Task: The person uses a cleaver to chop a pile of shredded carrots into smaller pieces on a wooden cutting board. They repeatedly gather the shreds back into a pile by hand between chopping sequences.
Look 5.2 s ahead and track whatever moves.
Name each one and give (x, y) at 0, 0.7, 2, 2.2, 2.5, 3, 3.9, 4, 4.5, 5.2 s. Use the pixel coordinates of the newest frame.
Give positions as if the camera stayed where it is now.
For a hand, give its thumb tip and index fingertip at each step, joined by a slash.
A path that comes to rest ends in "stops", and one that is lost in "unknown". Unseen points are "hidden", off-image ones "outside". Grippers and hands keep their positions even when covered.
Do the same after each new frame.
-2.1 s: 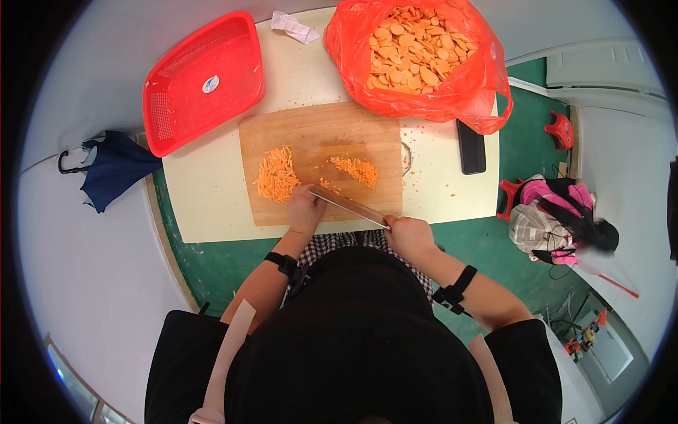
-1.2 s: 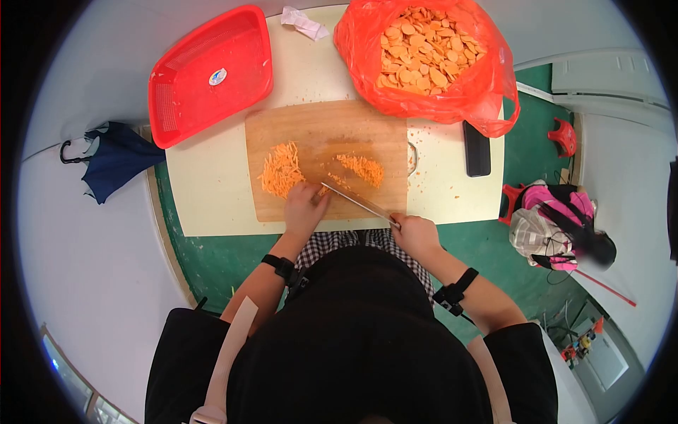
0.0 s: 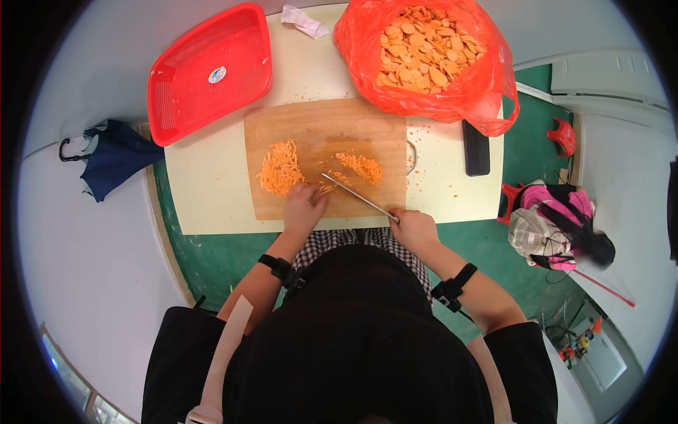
steel cleaver: (359, 196) (350, 186) (357, 191) (355, 197) (345, 190) (351, 195) (339, 191) (343, 190) (356, 198) (349, 199)
right hand: (393, 220)/(395, 219) (380, 211)/(383, 211) (388, 217)/(389, 215) (389, 220)/(390, 219) (382, 214)/(385, 211) (387, 219)/(389, 216) (378, 213)/(383, 213) (380, 213)/(383, 212) (393, 221)/(396, 220) (388, 221)/(392, 219)

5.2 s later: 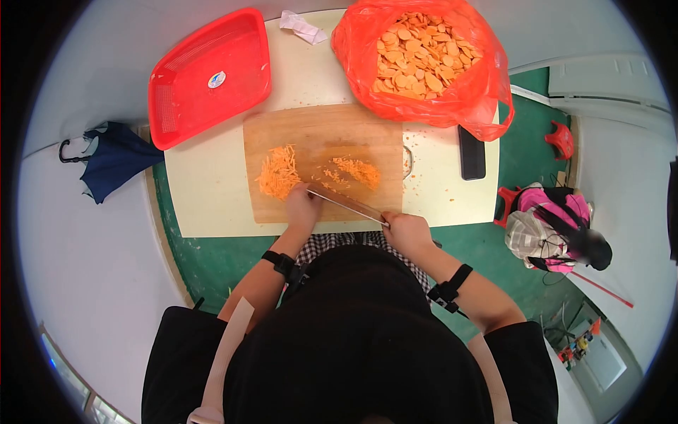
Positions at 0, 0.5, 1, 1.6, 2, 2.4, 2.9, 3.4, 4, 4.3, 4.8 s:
steel cleaver: (346, 204) (337, 196) (352, 205) (354, 207) (357, 209) (337, 199) (339, 213) (365, 187) (376, 206) (366, 205) (372, 194)
bunch of shredded carrots: (314, 192) (314, 192) (313, 193) (315, 191) (316, 192) (310, 190) (292, 189) (284, 176) (317, 167) (321, 181) (320, 182)
left hand: (321, 192)/(316, 191) (319, 192)/(313, 192) (319, 194)/(315, 194) (318, 190)/(315, 188) (316, 196)/(312, 192) (317, 195)/(312, 193) (293, 165)/(297, 169) (283, 171)/(280, 166) (332, 171)/(331, 164) (324, 189)/(327, 180) (325, 188)/(326, 175)
right hand: (384, 225)/(388, 223) (376, 218)/(378, 217) (388, 227)/(391, 226) (390, 228)/(393, 229) (391, 230)/(393, 230) (373, 223)/(378, 225) (373, 233)/(378, 233) (382, 220)/(387, 227) (387, 245)/(391, 253) (382, 240)/(387, 247) (388, 229)/(392, 236)

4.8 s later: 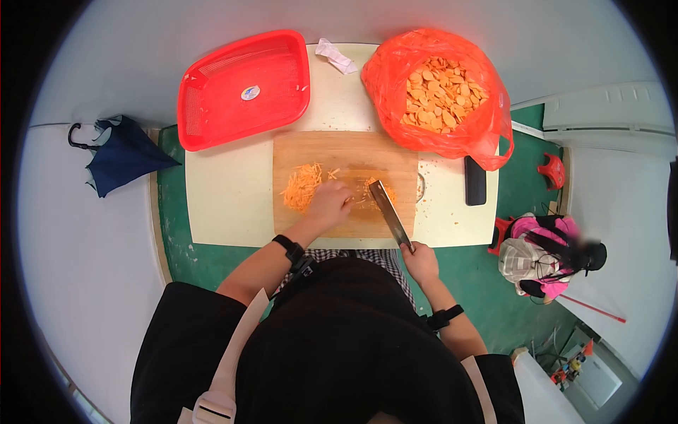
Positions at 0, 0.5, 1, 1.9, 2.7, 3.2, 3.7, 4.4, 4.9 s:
steel cleaver: (390, 213) (392, 211) (392, 211) (381, 208) (379, 208) (371, 216) (367, 212) (361, 206) (356, 202)
left hand: (349, 206)/(351, 193) (345, 210)/(348, 183) (349, 204)/(349, 172) (361, 213)/(357, 188) (360, 207)/(362, 195) (353, 209)/(353, 205) stops
right hand: (403, 244)/(406, 252) (408, 242)/(411, 249) (408, 242)/(411, 247) (398, 237)/(400, 238) (396, 236)/(398, 238) (398, 247)/(402, 245) (396, 242)/(399, 242) (388, 233)/(390, 236) (381, 232)/(385, 231)

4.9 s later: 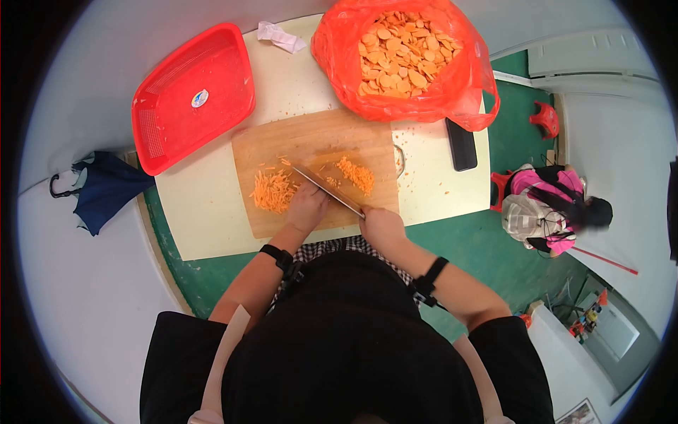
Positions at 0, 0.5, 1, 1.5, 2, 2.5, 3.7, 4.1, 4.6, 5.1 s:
steel cleaver: (328, 191) (330, 195) (332, 194) (326, 191) (348, 200) (344, 203) (334, 200) (332, 199) (349, 197) (348, 197)
right hand: (361, 218)/(366, 216) (366, 221)/(372, 224) (370, 222)/(374, 220) (362, 219)/(364, 215) (381, 225)/(384, 225) (380, 229)/(382, 227) (372, 226)/(376, 225) (368, 224)/(371, 225) (380, 221)/(385, 224) (380, 223)/(383, 223)

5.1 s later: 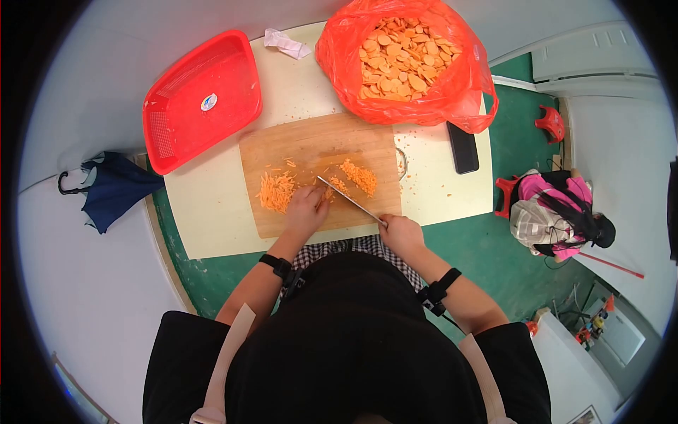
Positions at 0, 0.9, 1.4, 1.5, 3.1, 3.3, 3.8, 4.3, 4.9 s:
steel cleaver: (351, 199) (347, 207) (338, 200) (343, 204) (353, 203) (355, 201) (358, 200) (335, 201) (343, 205)

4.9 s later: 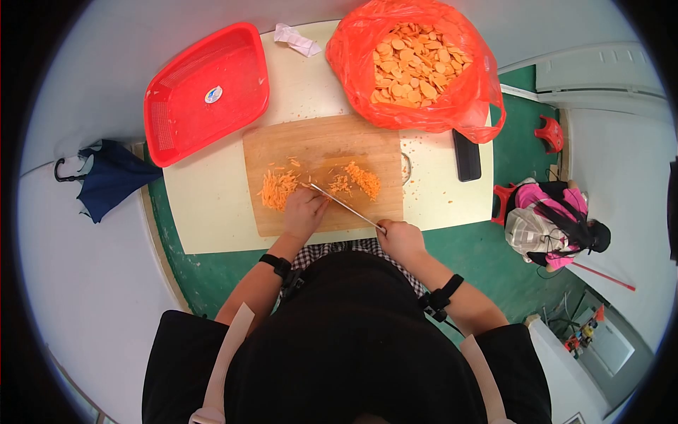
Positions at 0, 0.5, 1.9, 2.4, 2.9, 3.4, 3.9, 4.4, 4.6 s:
steel cleaver: (346, 207) (339, 203) (329, 200) (355, 203) (350, 210) (338, 208) (335, 208) (338, 207) (331, 202)
right hand: (380, 230)/(384, 233) (374, 224)/(379, 225) (365, 223)/(369, 224) (387, 228)/(390, 230) (383, 233)/(387, 235) (374, 229)/(378, 230) (370, 232)/(375, 232) (373, 231)/(377, 233) (368, 226)/(371, 227)

